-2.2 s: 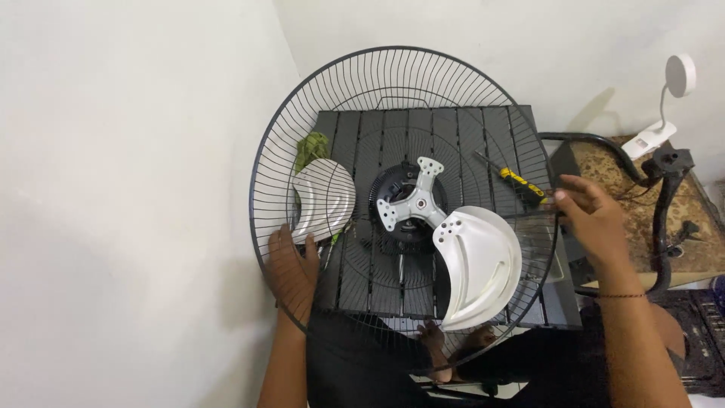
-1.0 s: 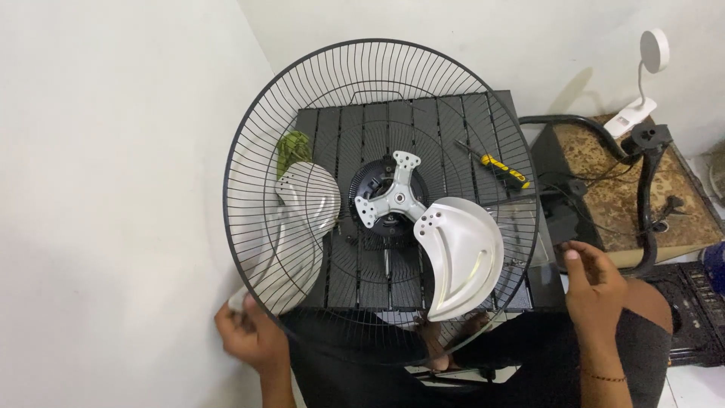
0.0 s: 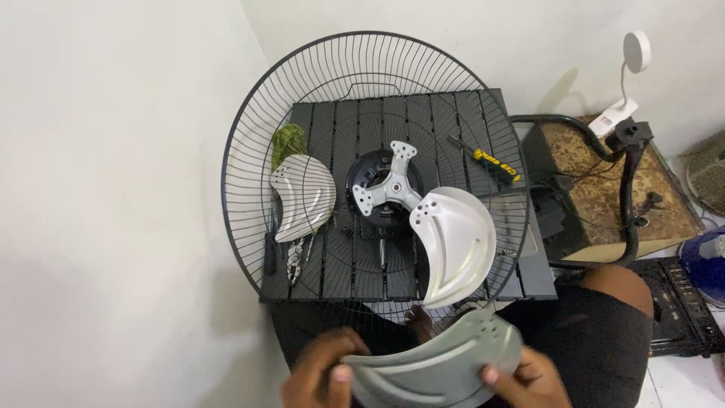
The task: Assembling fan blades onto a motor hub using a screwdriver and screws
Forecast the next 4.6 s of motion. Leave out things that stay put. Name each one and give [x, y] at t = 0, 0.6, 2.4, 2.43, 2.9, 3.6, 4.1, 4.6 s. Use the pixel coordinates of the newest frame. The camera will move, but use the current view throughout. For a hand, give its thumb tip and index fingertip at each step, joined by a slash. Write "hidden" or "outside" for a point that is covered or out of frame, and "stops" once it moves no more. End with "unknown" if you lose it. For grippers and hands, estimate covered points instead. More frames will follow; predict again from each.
black wire fan guard with motor: [378, 190] [373, 196] [371, 221] [371, 220] [372, 205] [372, 194] [371, 191] [374, 201]
three-arm metal hub with one attached blade: [418, 207] [404, 230] [401, 271] [401, 270] [400, 253] [399, 237] [399, 234] [399, 251]
silver curved fan blade: [436, 366] [494, 285] [499, 318] [498, 317] [491, 314] [484, 317] [482, 311] [481, 318]
left hand: [345, 356]/[342, 348] [274, 290]/[269, 280] [303, 327]/[315, 308] [304, 328]/[316, 308] [291, 316]/[264, 287] [276, 299]/[262, 262] [277, 300]/[262, 265] [279, 312]/[265, 278]
right hand: [490, 368]/[482, 341] [539, 276]/[533, 261] [519, 299]/[505, 292] [518, 299]/[504, 292] [513, 295]/[500, 285] [508, 294]/[498, 279] [501, 288]/[502, 255] [504, 300]/[492, 291]

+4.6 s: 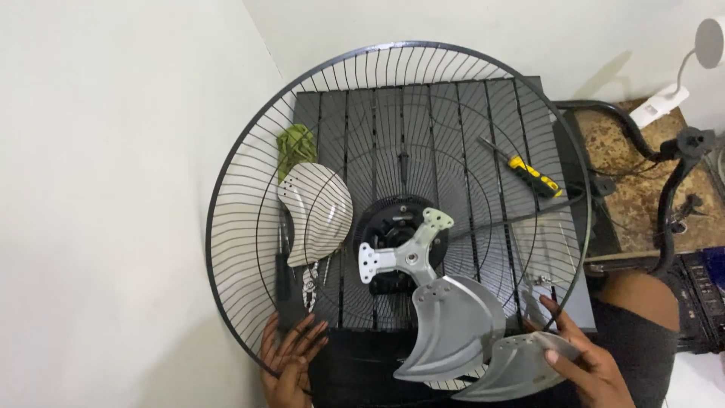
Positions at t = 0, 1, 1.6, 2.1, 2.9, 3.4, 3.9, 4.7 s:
black wire fan guard with motor: [399, 227] [400, 231] [401, 228] [400, 226] [406, 238] [416, 238] stops
three-arm metal hub with one attached blade: [427, 284] [433, 296] [436, 291] [421, 288] [418, 295] [390, 280] [401, 250] [394, 248]
silver curved fan blade: [520, 367] [530, 360] [569, 375] [448, 368] [441, 383] [484, 384] [452, 352] [466, 347]
left hand: [299, 357]/[280, 315] [302, 371]/[314, 331] [306, 363]/[308, 322] [300, 353]/[288, 332] [297, 368]/[246, 361] [392, 354]/[362, 328] [380, 334]/[381, 338] [428, 282]/[426, 276]
right hand: [547, 351]/[531, 336] [551, 351]/[546, 358] [585, 371]/[585, 367] [464, 364]/[474, 370] [446, 371]/[442, 366] [483, 347]/[475, 351] [471, 325]/[460, 327] [485, 328]/[479, 341]

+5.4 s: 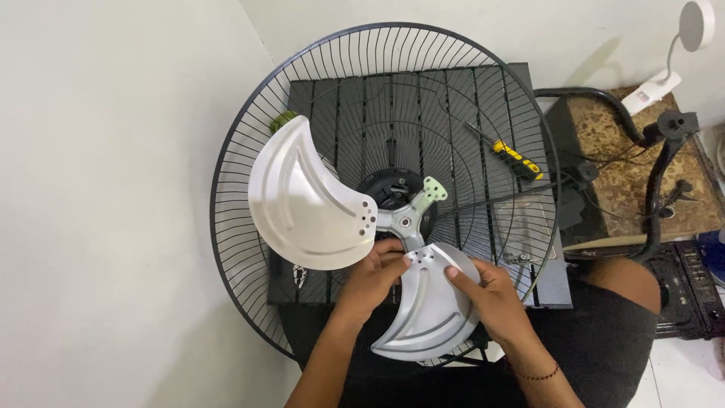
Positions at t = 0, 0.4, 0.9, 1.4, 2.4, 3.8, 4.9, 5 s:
silver curved fan blade: [433, 306] [431, 304] [428, 308] [425, 308] stops
right hand: [449, 268]/[442, 276] [449, 270]/[442, 276] [445, 271]/[439, 273] [420, 252]/[419, 249] [578, 246]/[579, 243] [424, 264]/[430, 260] stops

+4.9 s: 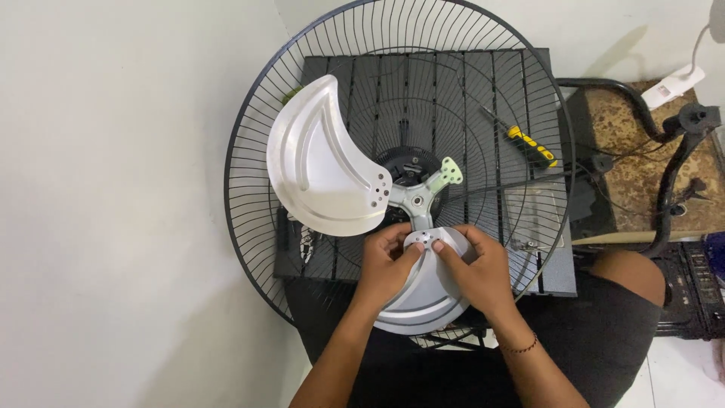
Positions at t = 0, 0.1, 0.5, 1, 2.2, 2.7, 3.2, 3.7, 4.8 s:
three-arm metal hub with one attached blade: [391, 194] [390, 195] [389, 194] [392, 190] [397, 184] [429, 176] [437, 179] stops
silver curved fan blade: [428, 283] [429, 283] [434, 289] [474, 285] [463, 288] [458, 288] [445, 284] [440, 289] [437, 282]
left hand: [423, 246]/[419, 227] [422, 245]/[420, 226] [416, 241]/[416, 228] [409, 237]/[406, 222] [413, 237]/[418, 229] [382, 216]/[387, 215] [421, 236]/[417, 225] [423, 247]/[423, 233] [427, 245]/[425, 229]
right hand: [436, 243]/[441, 237] [436, 244]/[441, 235] [451, 267]/[454, 267] [491, 253]/[495, 250] [482, 257]/[480, 262] [471, 257]/[472, 259] [450, 247]/[451, 234] [451, 253]/[451, 244] [453, 248]/[453, 242]

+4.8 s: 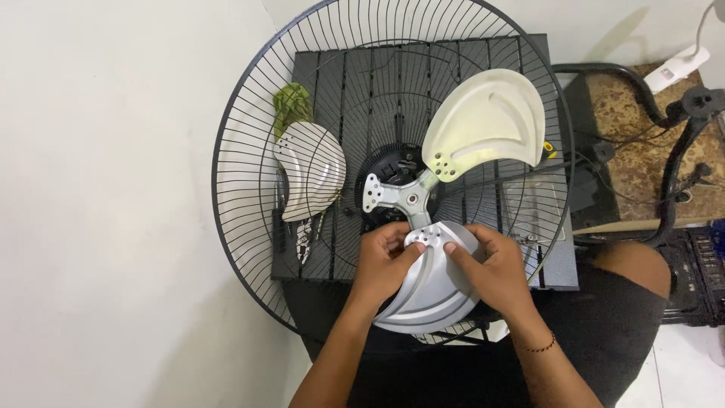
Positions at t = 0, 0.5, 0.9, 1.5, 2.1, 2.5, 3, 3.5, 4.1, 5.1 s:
left hand: [423, 243]/[421, 227] [422, 244]/[420, 228] [422, 245]/[418, 227] [421, 251]/[420, 228] [409, 233]/[419, 223] [415, 247]/[421, 226] [421, 244]/[421, 227] stops

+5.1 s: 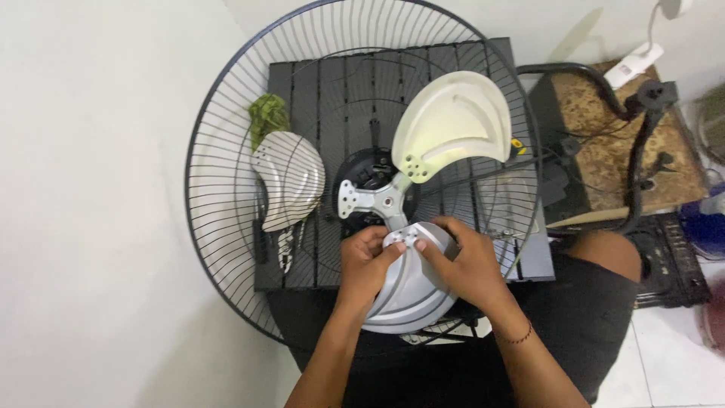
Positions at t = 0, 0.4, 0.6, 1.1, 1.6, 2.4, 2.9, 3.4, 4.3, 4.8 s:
silver curved fan blade: [410, 281] [417, 278] [418, 279] [422, 278] [426, 276] [426, 275] [422, 278] [420, 277] [420, 276] [426, 275]
small metal screw: hidden hidden hidden hidden hidden [567, 225] [448, 232] [444, 230] [445, 229] [471, 225]
right hand: [425, 240]/[433, 230] [549, 220]/[558, 214] [544, 217]/[549, 210] [527, 227]/[532, 229] [526, 229]/[532, 232] [565, 227]/[569, 225] [451, 230]/[454, 223] [444, 232]/[449, 227] [448, 230]/[454, 223] [469, 223]/[474, 219]

